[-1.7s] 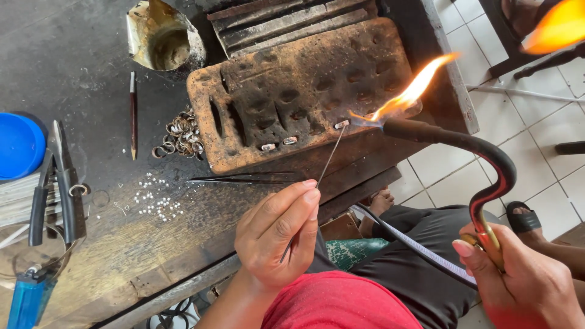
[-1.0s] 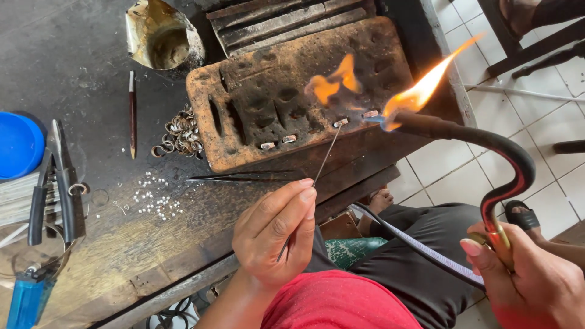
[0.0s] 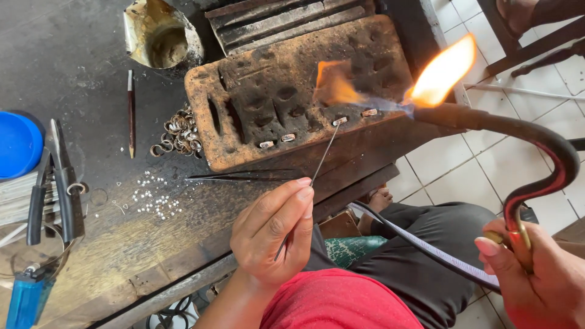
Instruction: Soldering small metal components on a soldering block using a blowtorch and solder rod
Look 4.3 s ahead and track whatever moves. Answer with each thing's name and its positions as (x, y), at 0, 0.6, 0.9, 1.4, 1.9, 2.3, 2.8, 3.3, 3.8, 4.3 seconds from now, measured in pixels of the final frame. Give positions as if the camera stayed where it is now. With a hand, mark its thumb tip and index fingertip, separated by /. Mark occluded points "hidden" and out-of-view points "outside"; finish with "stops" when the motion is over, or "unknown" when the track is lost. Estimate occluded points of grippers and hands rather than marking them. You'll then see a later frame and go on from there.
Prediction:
gas blowtorch with curved black neck: (552, 143) (543, 146) (503, 155) (509, 156) (545, 149) (549, 146) (502, 154) (521, 151) (502, 157) (497, 160)
right hand: (488, 239)/(486, 248) (484, 240)/(483, 251) (473, 244)/(476, 234) (476, 248)/(479, 236) (487, 243)/(486, 248) (489, 243)/(486, 255) (475, 246)/(479, 234) (481, 244)/(482, 237) (476, 245)/(480, 234) (473, 246)/(476, 233)

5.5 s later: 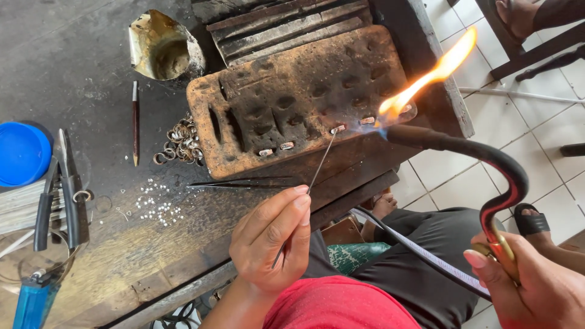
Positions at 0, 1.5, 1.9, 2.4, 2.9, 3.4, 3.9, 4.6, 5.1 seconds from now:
gas blowtorch with curved black neck: (505, 163) (497, 160) (501, 159) (509, 155) (505, 155) (534, 148) (511, 153) (513, 154) (558, 149)
right hand: (476, 252)/(482, 239) (471, 250)/(475, 241) (473, 253)/(479, 241) (479, 253)/(479, 246) (476, 251)/(477, 241) (483, 250)/(481, 257) (474, 253)/(476, 247) (475, 253)/(476, 247) (481, 247)/(481, 250)

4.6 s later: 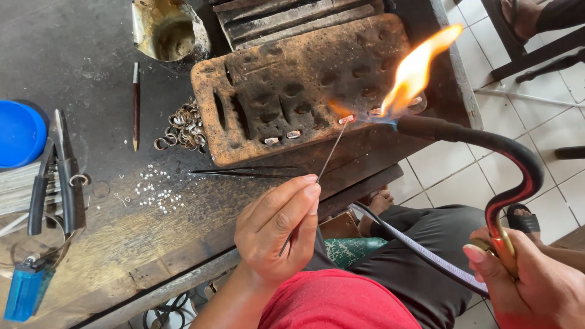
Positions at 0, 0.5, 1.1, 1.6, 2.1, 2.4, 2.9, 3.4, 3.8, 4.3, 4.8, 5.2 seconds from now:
gas blowtorch with curved black neck: (520, 152) (567, 148) (565, 142) (533, 152) (527, 162) (526, 163) (529, 160) stops
thin metal solder rod: (317, 181) (318, 181) (347, 174) (341, 172) (341, 170) (343, 171) (344, 171) (343, 168) (343, 168) stops
left hand: (313, 200)/(318, 191) (315, 199)/(318, 191) (342, 193)/(345, 179) (335, 189)/(339, 179) (333, 189)/(338, 177) (336, 192)/(341, 178) (338, 190)/(343, 179) (337, 189)/(342, 178) (337, 187)/(343, 176) (337, 187)/(343, 178) (341, 187)/(347, 176) (341, 187)/(348, 178)
right hand: (477, 249)/(477, 244) (484, 244)/(484, 247) (509, 244)/(507, 246) (508, 250)/(512, 244) (504, 257)/(508, 246) (501, 260)/(503, 246) (498, 257)/(500, 246) (494, 255)/(497, 245) stops

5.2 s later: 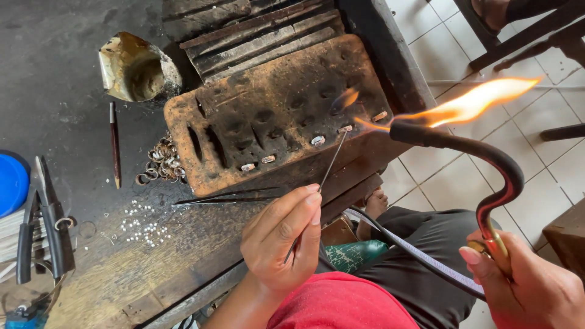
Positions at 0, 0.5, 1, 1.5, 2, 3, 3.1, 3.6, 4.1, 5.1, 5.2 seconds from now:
gas blowtorch with curved black neck: (500, 158) (529, 154) (517, 156) (500, 159) (499, 159) (496, 159) (497, 159) (496, 160) (510, 155) (489, 161) (487, 160)
right hand: (472, 253)/(475, 245) (485, 252)/(485, 245) (481, 254)/(479, 248) (472, 255)/(476, 248) (472, 255)/(474, 247) (470, 255)/(475, 245) (469, 253)/(473, 247) (469, 252)/(472, 247) (477, 250)/(480, 240) (474, 254)/(476, 245) (473, 255)/(474, 245)

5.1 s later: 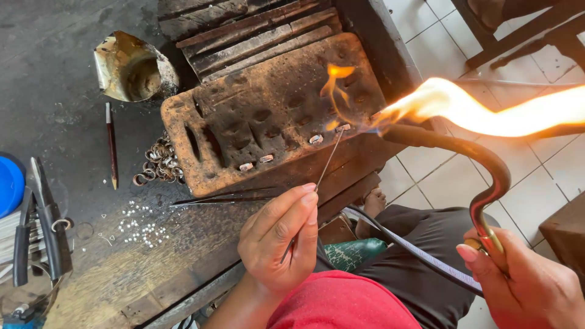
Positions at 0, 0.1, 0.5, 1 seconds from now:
gas blowtorch with curved black neck: (486, 158) (484, 157) (501, 155) (501, 155)

